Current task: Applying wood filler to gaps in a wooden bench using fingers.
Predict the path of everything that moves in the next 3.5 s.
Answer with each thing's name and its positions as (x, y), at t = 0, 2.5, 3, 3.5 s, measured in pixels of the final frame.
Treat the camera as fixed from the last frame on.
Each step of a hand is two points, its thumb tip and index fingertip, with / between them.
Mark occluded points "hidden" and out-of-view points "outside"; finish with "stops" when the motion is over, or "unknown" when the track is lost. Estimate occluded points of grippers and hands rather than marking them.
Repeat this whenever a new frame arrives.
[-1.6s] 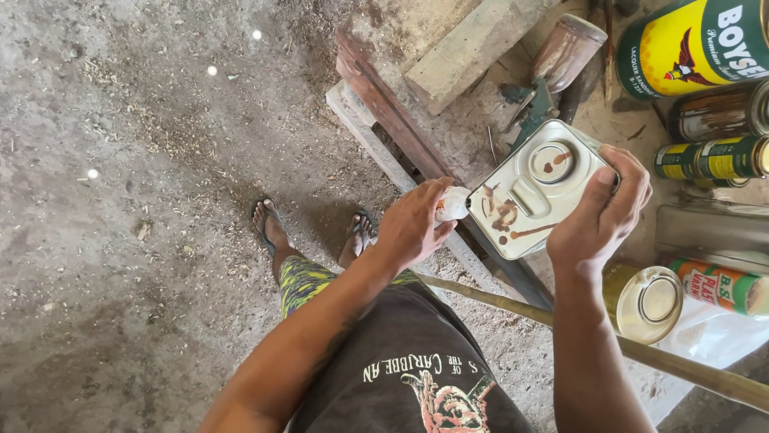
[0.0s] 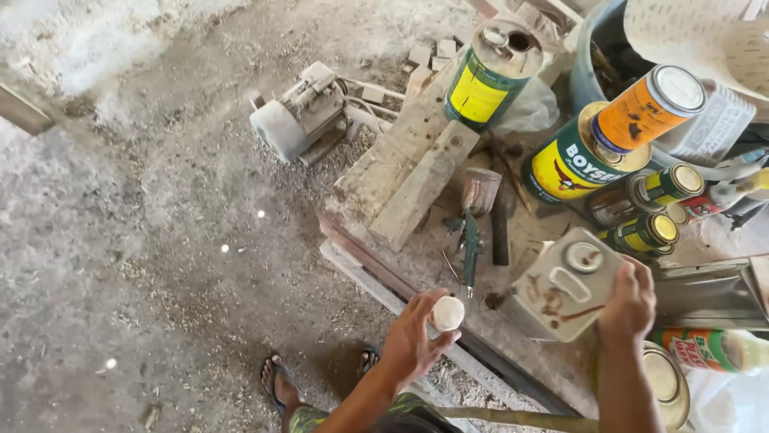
rectangular metal can: (562, 289) hidden hidden (605, 299)
small white plastic cup: (446, 314) (431, 310) (436, 309) (418, 317)
left hand: (455, 335)/(442, 292) (444, 322)/(418, 282) (447, 325)/(424, 279) (437, 330)/(408, 287)

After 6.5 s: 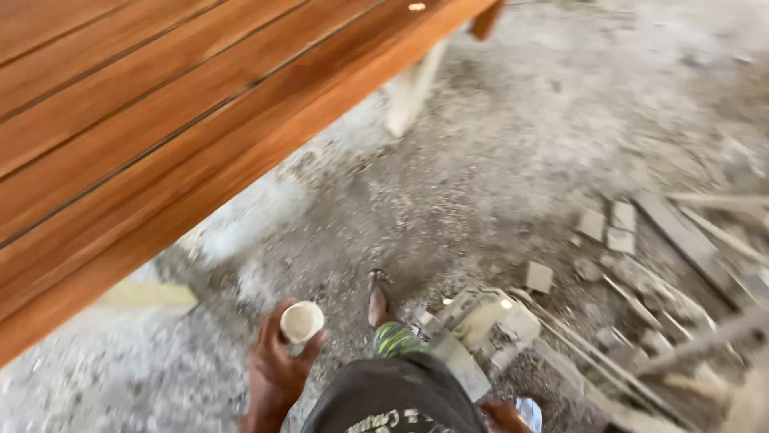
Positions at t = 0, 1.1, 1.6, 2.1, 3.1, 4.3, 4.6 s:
small white plastic cup: (300, 324) (228, 302) (209, 352) (227, 337) (252, 378) (270, 267) (293, 255)
left hand: (322, 330)/(291, 300) (259, 293)/(198, 296) (243, 330)/(179, 350) (317, 329)/(267, 323) (280, 363)/(220, 375) (276, 412)/(220, 420) (244, 393)/(202, 374)
right hand: (501, 422)/(482, 405) (425, 137)/(428, 131) (407, 145)/(413, 111) (401, 135)/(401, 119) (309, 257)/(297, 249) (290, 297)/(247, 258) (302, 287)/(277, 240)

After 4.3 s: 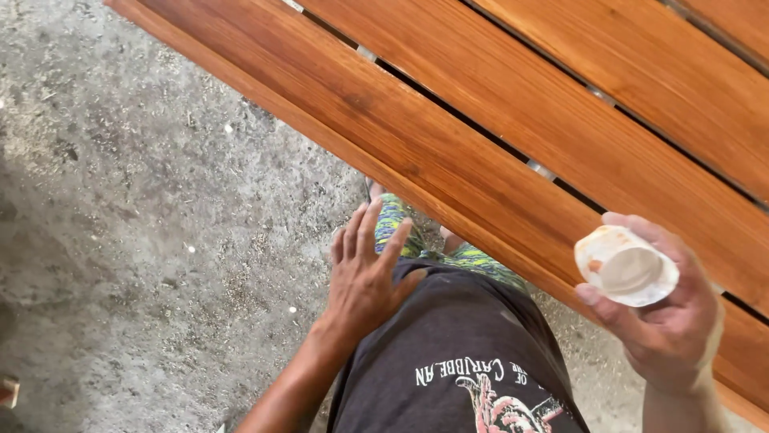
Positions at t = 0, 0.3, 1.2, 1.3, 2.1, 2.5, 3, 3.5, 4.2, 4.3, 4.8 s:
small white plastic cup: (625, 266) (647, 287) (609, 361) (610, 359) (641, 355) (601, 322) (529, 301) (546, 311) (535, 297) (534, 297) (542, 304)
left hand: (422, 271)/(403, 220) (430, 234)/(433, 181) (400, 216)/(456, 195) (405, 221)/(459, 195) (349, 207)/(413, 185) (412, 219)/(444, 190) (485, 271)/(542, 220) (472, 253)/(509, 215) (493, 335)/(554, 274) (499, 358)/(552, 291) (501, 381)/(518, 299)
right hand: (586, 295)/(628, 231) (597, 302)/(661, 258) (574, 357)/(631, 347) (573, 353)/(629, 343) (605, 357)/(662, 339) (563, 313)/(640, 302) (494, 287)/(570, 283) (508, 306)/(566, 291) (492, 281)/(574, 289) (494, 278)/(576, 291) (509, 278)/(576, 292)

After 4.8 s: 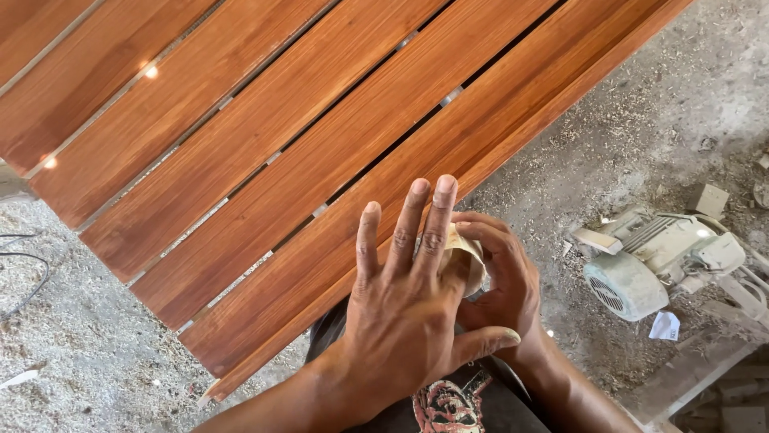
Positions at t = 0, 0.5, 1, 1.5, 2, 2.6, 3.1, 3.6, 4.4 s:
left hand: (515, 347)/(457, 268) (510, 342)/(445, 267) (516, 346)/(455, 254) (510, 340)/(449, 269) (499, 333)/(424, 266) (508, 340)/(442, 252) (509, 347)/(455, 268) (499, 343)/(449, 278) (500, 335)/(431, 264)

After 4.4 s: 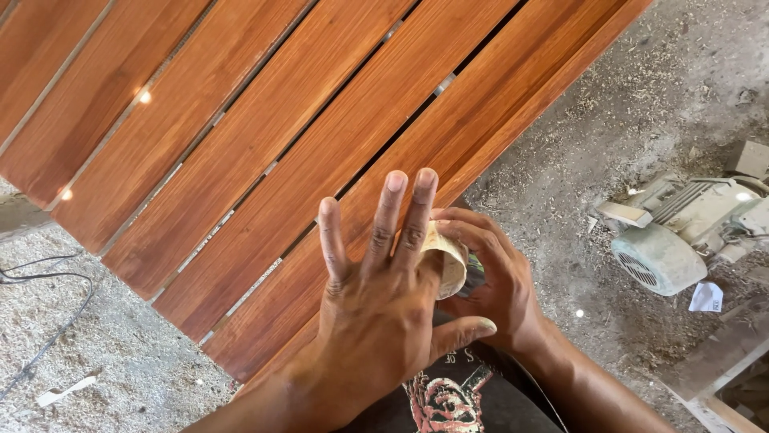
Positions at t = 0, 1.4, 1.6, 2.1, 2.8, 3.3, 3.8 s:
left hand: (494, 331)/(420, 259) (495, 343)/(431, 268) (495, 333)/(422, 240) (494, 322)/(417, 244) (503, 341)/(430, 256) (506, 337)/(413, 257) (502, 337)/(431, 247)
right hand: (415, 287)/(440, 222) (417, 282)/(443, 223) (417, 285)/(443, 223) (423, 287)/(446, 222) (422, 277)/(462, 224) (422, 250)/(444, 216) (417, 252)/(448, 211)

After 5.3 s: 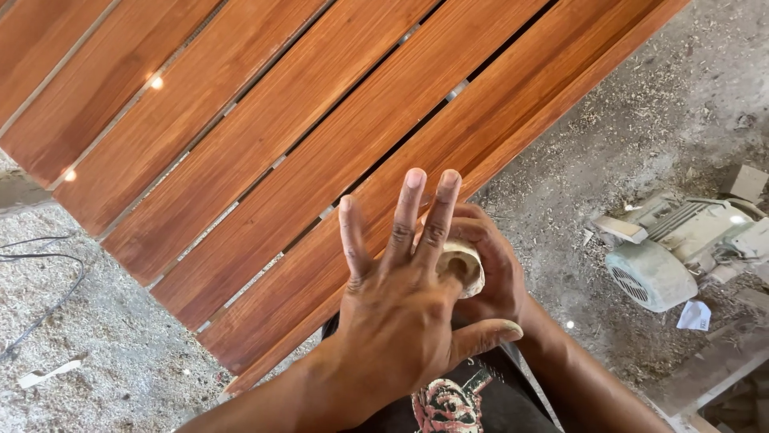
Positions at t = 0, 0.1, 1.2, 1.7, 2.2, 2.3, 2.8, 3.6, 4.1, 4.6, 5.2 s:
small white plastic cup: (461, 267) (464, 268) (477, 270) (479, 267) (478, 266) (475, 264) (464, 268) stops
left hand: (519, 338)/(446, 280) (519, 338)/(442, 283) (520, 344)/(456, 287) (530, 340)/(461, 273) (532, 342)/(470, 278) (526, 341)/(464, 280) (506, 330)/(418, 268) (503, 344)/(448, 295) (507, 352)/(453, 290) (501, 341)/(434, 284) (502, 347)/(419, 288)
right hand: (424, 292)/(433, 230) (426, 295)/(436, 229) (433, 284)/(451, 232) (438, 279)/(450, 227) (436, 286)/(450, 225) (433, 283)/(447, 222) (431, 297)/(439, 233) (428, 282)/(446, 233) (433, 285)/(454, 237) (437, 288)/(453, 231) (428, 288)/(438, 225)

